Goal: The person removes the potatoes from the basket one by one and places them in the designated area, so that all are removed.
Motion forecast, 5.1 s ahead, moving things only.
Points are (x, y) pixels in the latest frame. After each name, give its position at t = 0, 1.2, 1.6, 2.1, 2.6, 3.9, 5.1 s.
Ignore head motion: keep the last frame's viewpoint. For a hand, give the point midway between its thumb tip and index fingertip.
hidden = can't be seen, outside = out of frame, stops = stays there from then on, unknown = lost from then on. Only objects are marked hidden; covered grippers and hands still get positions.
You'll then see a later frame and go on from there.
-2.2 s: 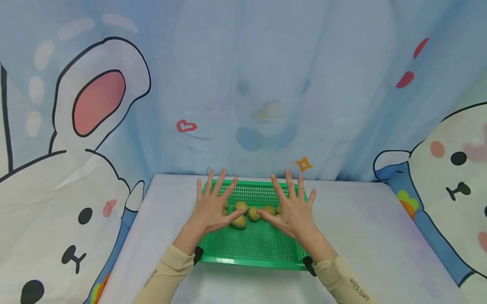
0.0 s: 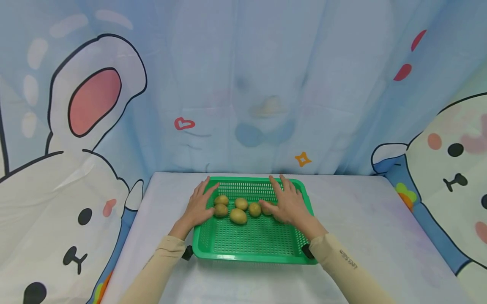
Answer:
yellow potato: (282, 205) (282, 205) (282, 205) (281, 205) (280, 205) (302, 182) (317, 208)
right hand: (279, 187) (291, 196) (292, 199) (294, 201) (295, 200) (315, 177) (331, 202)

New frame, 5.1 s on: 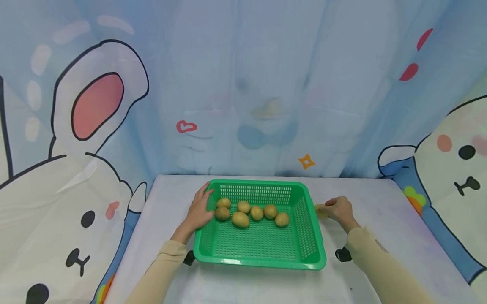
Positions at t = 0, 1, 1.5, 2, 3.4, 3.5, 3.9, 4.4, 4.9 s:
yellow potato: (321, 211) (333, 213) stops
yellow potato: (282, 220) (282, 220) (282, 220) (282, 220) (281, 221) (281, 221) (285, 208) (298, 195) (322, 197)
right hand: (336, 205) (348, 206) (335, 187) (303, 184) (292, 210) (293, 210) (296, 198) (310, 185) (334, 190)

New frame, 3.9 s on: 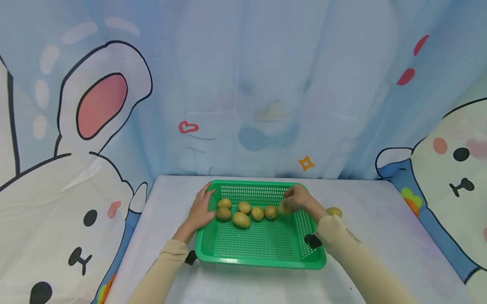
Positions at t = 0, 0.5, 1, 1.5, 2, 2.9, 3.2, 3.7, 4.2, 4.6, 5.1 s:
yellow potato: (286, 208) (298, 195) (322, 198) (345, 217) (344, 230) stops
right hand: (296, 198) (310, 186) (333, 190) (353, 210) (357, 222) (351, 207) (337, 195) (312, 188) (297, 195) (289, 204) (285, 206)

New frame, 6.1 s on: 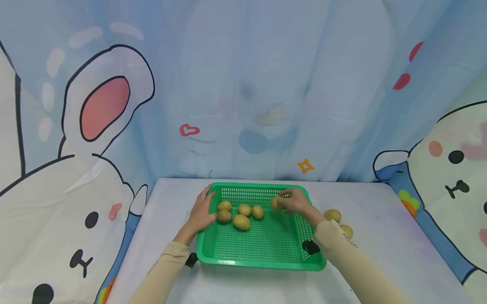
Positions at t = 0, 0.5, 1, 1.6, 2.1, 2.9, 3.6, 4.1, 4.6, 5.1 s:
yellow potato: (278, 203) (295, 194) (325, 197) (352, 214) (356, 223) (359, 227) stops
right hand: (291, 196) (309, 187) (338, 191) (367, 208) (370, 216) unknown

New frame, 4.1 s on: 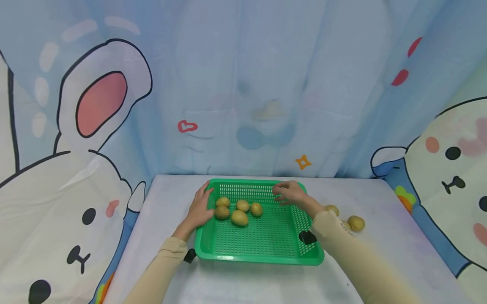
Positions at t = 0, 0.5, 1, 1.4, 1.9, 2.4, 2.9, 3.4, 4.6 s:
yellow potato: (256, 209) (256, 209) (257, 209) (259, 205) (274, 193) (307, 190) (336, 209) (348, 229) (345, 241)
right hand: (286, 187) (273, 199) (269, 203) (272, 199) (288, 188) (319, 184) (349, 203) (361, 221) (363, 223)

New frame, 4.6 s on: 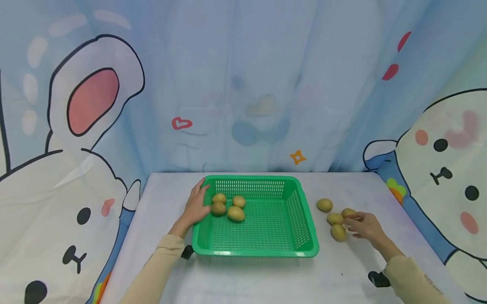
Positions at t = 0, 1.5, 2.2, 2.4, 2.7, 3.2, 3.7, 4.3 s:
yellow potato: (239, 202) (239, 202) (238, 201) (239, 201) (248, 198) (271, 190) (317, 201) (368, 227)
right hand: (356, 216) (258, 191) (252, 197) (253, 196) (262, 192) (286, 186) (329, 196) (381, 221)

